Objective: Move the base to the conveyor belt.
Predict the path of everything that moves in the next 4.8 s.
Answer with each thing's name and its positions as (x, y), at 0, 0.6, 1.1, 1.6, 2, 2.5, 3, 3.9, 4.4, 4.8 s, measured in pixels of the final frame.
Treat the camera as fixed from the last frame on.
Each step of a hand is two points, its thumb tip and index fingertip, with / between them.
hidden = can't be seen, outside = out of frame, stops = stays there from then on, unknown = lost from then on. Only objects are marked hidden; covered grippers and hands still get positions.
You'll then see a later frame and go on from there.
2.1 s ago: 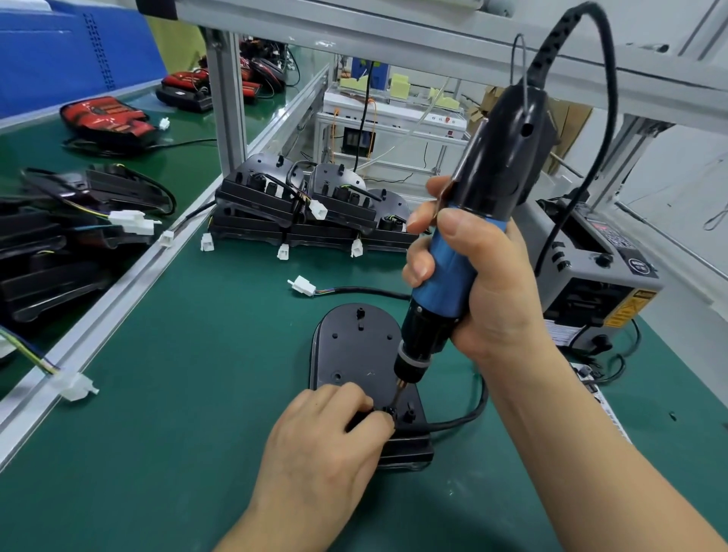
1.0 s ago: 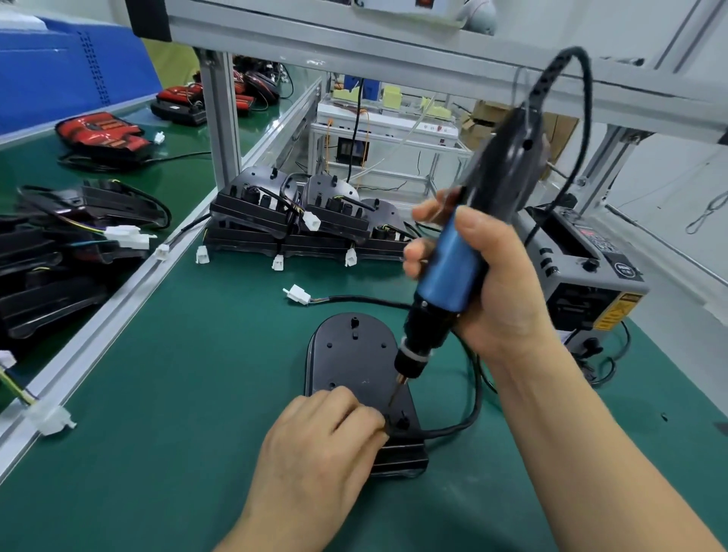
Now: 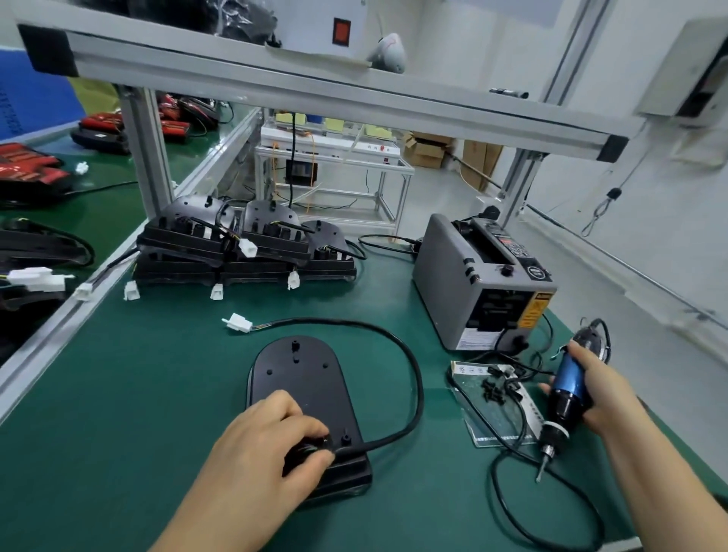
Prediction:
blue and black electric screwdriver: (571, 378) (557, 387) (549, 387) stops
small black tape piece: hidden hidden hidden hidden hidden (500, 308) (367, 346) (271, 411) stops
left hand: (339, 451)/(339, 434) (327, 463)/(330, 462) (321, 457)/(325, 456) (321, 460)/(328, 458) (321, 461)/(328, 461) (322, 462)/(326, 460) (239, 399)/(261, 390) (253, 418)/(251, 382) stops
right hand: (562, 342)/(566, 363) (546, 351)/(571, 399) (530, 321)/(521, 326) (509, 308)/(503, 318) (504, 306)/(507, 313) (502, 307)/(501, 313) (366, 341)/(378, 353) (271, 403)/(278, 413) stops

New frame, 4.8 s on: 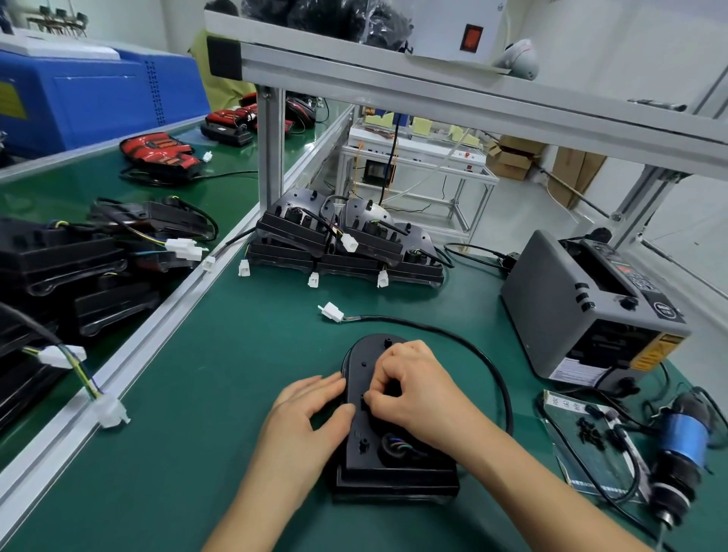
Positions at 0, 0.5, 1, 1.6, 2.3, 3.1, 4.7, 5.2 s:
black plastic base with cable: (390, 423) (390, 423) (390, 423) (390, 423) (390, 423) (402, 405) (103, 134) (103, 161)
left hand: (345, 407)/(348, 372) (340, 402)/(349, 368) (305, 435)/(367, 390) (317, 452)/(374, 406) (319, 336)/(299, 338) (364, 432)/(350, 398) (129, 159)/(120, 177) unknown
right hand: (362, 393)/(374, 400) (373, 385)/(376, 384) (411, 391)/(384, 388) (483, 383)/(512, 378) (447, 320)/(440, 309) (414, 411)/(425, 372) (346, 369)/(338, 354) (350, 386)/(341, 374)

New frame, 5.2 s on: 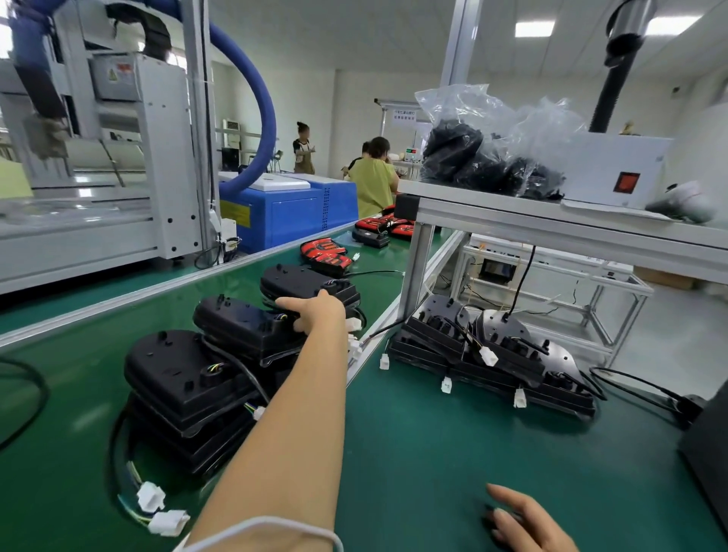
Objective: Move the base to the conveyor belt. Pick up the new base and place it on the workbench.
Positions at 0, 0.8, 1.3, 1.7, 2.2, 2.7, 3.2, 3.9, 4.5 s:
black plastic base with cable: (314, 274) (303, 294) stops
black plastic base with cable: (508, 346) (508, 346) (508, 346) (508, 346) (509, 345) (528, 372) (563, 524) outside outside
right hand: (490, 519)/(482, 500) (491, 521)/(483, 500) (495, 519)/(485, 497) (533, 392)/(550, 361) (518, 374)/(516, 332) (539, 409)/(543, 358) outside/(583, 545) outside outside

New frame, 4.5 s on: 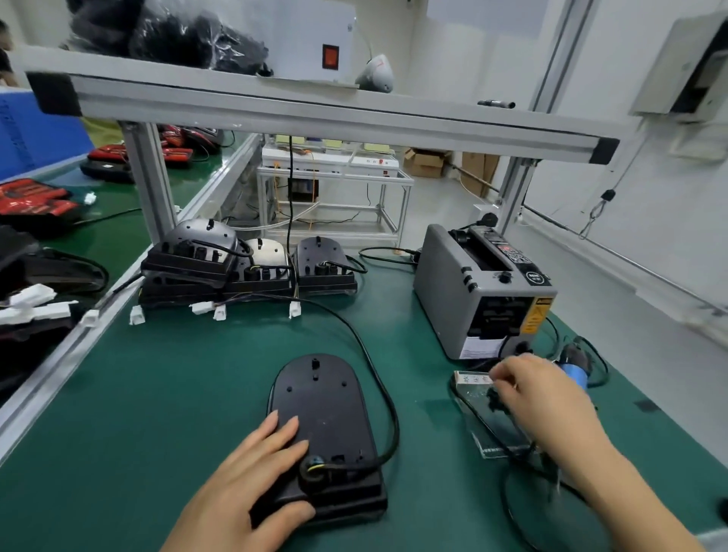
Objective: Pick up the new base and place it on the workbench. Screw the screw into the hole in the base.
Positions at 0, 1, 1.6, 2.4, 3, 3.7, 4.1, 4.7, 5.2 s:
small cable clamp: hidden (436, 373) (337, 434) (349, 460) (337, 464) (340, 455) (331, 463) hidden hidden
left hand: (317, 515)/(318, 438) (308, 431)/(318, 423) (334, 441)/(327, 442) (310, 443)/(321, 445) (331, 475)/(328, 472) (326, 471)/(326, 472) (330, 470)/(328, 473) (337, 438)/(331, 458) (335, 435)/(325, 461)
right hand: (498, 372)/(488, 371) (440, 383)/(437, 376) (341, 440)/(338, 441) (350, 467)/(354, 479) (336, 466)/(356, 473) (328, 466)/(354, 474) (328, 461)/(341, 455) (328, 474)/(340, 461) (511, 377)/(499, 380)

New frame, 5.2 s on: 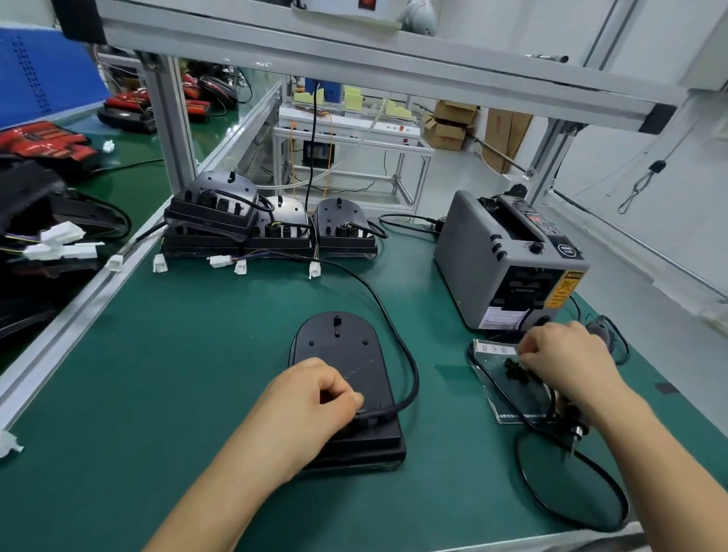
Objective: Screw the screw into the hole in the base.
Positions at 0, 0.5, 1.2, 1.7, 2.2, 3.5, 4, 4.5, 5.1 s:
left hand: (358, 387)/(348, 410) (358, 387)/(348, 410) (353, 385)/(353, 409) (353, 387)/(350, 407) (350, 386)/(349, 406) (367, 422)/(360, 423) (359, 429)/(356, 421) (355, 429)/(353, 418) (357, 427)/(355, 434)
right hand: (531, 349)/(518, 351) (520, 351)/(515, 357) (362, 402)/(369, 414) (351, 387)/(369, 401) (352, 392)/(362, 395) (364, 407)/(368, 414) (364, 413)/(375, 427) (358, 413)/(366, 419) (359, 411)/(364, 401)

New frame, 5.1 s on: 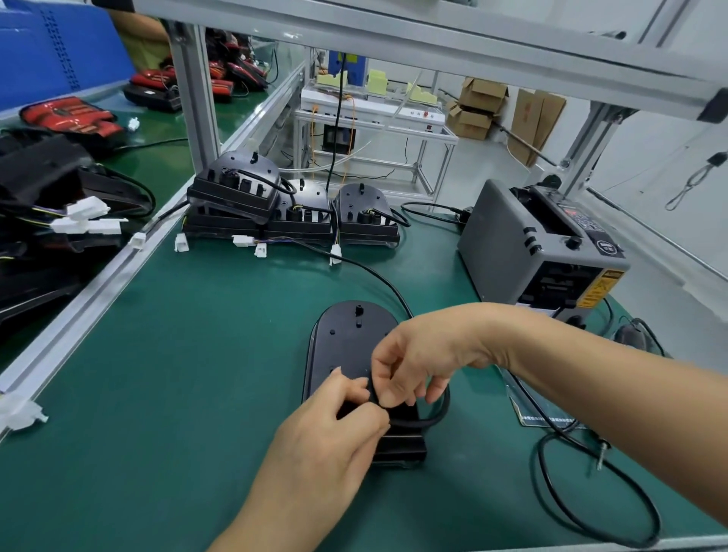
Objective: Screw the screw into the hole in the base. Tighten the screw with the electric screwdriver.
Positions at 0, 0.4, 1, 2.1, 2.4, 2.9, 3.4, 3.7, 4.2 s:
blue and black electric screwdriver: (626, 347) (626, 347) (626, 347) (626, 347) (626, 347) (626, 347) (626, 347) (628, 376) (659, 350)
left hand: (377, 421)/(375, 428) (362, 418)/(370, 416) (368, 415)/(376, 416) (383, 416)/(384, 411) (380, 416)/(380, 413) (382, 414)/(382, 409) (385, 414)/(376, 412) stops
right hand: (380, 404)/(385, 394) (375, 400)/(386, 396) (365, 399)/(387, 396) (368, 402)/(389, 398) (369, 396)/(388, 399) (366, 391)/(384, 399) (575, 327)/(590, 346) (597, 365)/(637, 384) (630, 325)/(629, 357)

